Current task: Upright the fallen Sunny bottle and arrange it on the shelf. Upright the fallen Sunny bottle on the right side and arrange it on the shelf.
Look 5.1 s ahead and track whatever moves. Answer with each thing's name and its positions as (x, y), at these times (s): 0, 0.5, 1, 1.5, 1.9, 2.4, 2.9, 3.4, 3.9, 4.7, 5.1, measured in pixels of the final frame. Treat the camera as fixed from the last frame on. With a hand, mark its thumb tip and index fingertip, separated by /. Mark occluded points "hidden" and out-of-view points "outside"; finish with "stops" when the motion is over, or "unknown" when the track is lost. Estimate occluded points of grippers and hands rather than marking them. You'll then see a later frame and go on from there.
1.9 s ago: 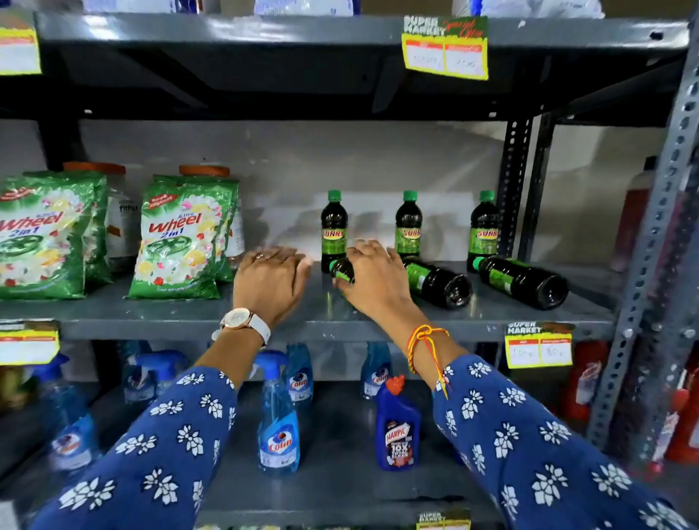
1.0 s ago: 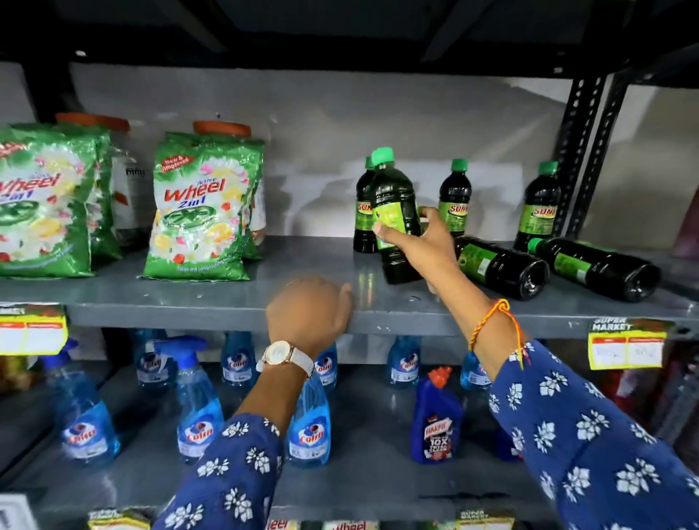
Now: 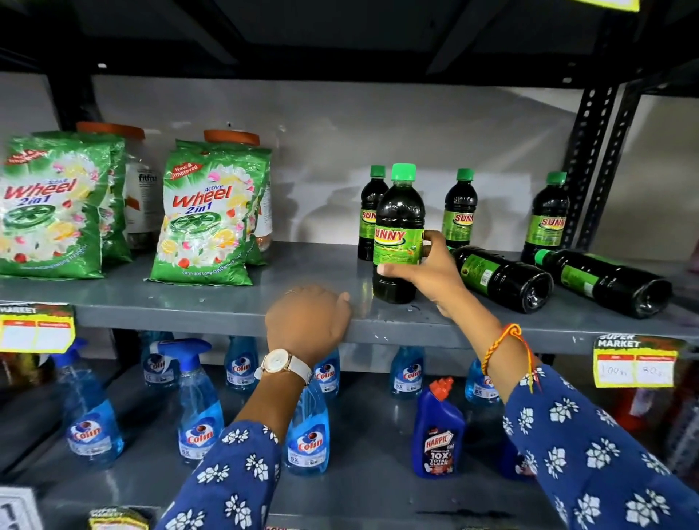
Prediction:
dark Sunny bottle with green cap: (502, 279) (502, 279) (502, 279) (485, 272) (472, 269) (504, 228) (508, 241) (500, 241) (503, 241) (527, 249) (528, 249)
left hand: (341, 291)/(328, 310) (341, 291)/(327, 311) (340, 291)/(326, 310) (457, 274)/(445, 254) (481, 292)/(456, 318) (486, 294)/(459, 320) (486, 292)/(458, 320) (485, 293)/(459, 321) (484, 294)/(459, 321) (482, 292)/(460, 319) (636, 295)/(621, 270)
right hand: (377, 271)/(408, 239) (370, 281)/(388, 257) (374, 292)/(391, 270) (484, 266)/(497, 241) (471, 277)/(490, 257) (495, 238)/(519, 237) (483, 258)/(531, 236) (484, 271)/(520, 246) (490, 285)/(508, 259) (515, 299)/(524, 273) (599, 264)/(607, 253)

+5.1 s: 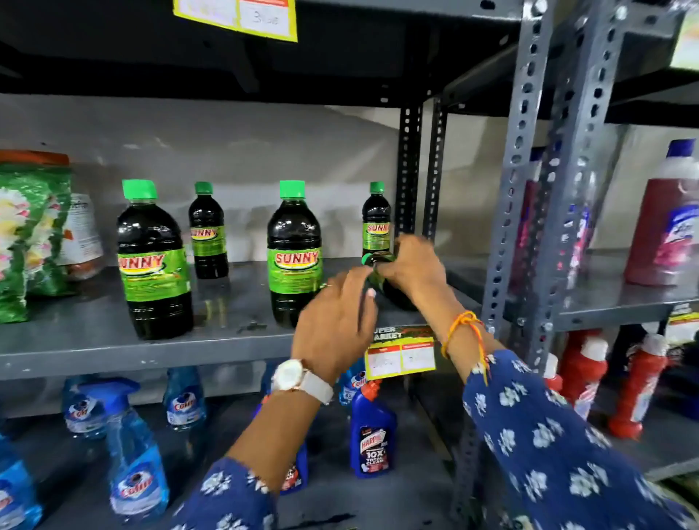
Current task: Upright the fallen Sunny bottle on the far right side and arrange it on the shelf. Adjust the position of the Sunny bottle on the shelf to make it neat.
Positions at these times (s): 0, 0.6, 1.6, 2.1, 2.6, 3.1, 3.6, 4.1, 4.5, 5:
dark Sunny bottle with green cap: (393, 278) (390, 253) (405, 247) (395, 248) (396, 246) (408, 251) stops
left hand: (367, 292)/(364, 270) (379, 294)/(362, 327) (379, 295)/(362, 328) (380, 295)/(363, 326) (380, 294)/(363, 324) (377, 295)/(362, 326) (364, 296)/(359, 287) (177, 300)/(79, 280) (183, 307)/(138, 313) (182, 305)/(139, 311)
right hand: (374, 265)/(387, 254) (379, 255)/(399, 250) (397, 269)/(415, 246) (383, 274)/(398, 252) (383, 289)/(403, 269) (396, 300)/(417, 274) (386, 280)/(426, 243) (257, 316)/(309, 274) (269, 321)/(316, 277) (268, 320)/(315, 278)

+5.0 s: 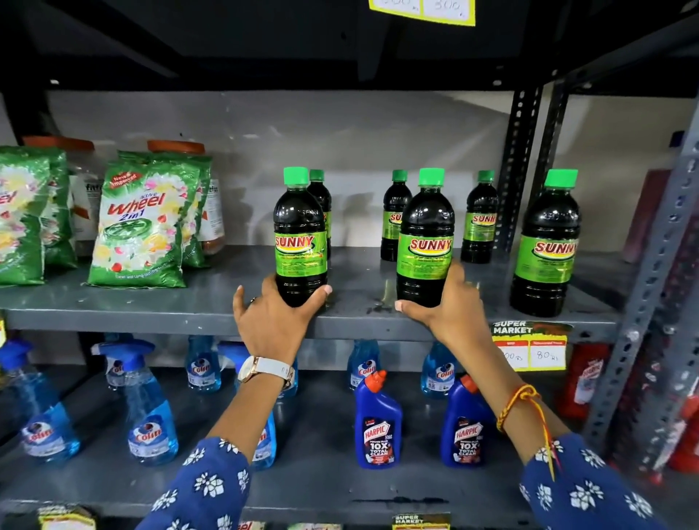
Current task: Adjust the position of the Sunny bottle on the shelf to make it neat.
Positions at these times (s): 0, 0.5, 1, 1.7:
left hand: (325, 283)/(280, 286) (437, 285)/(355, 243) (453, 290)/(393, 274) (451, 291)/(396, 275)
right hand: (396, 304)/(438, 266) (514, 279)/(593, 257) (512, 297)/(541, 283) (512, 298)/(541, 281)

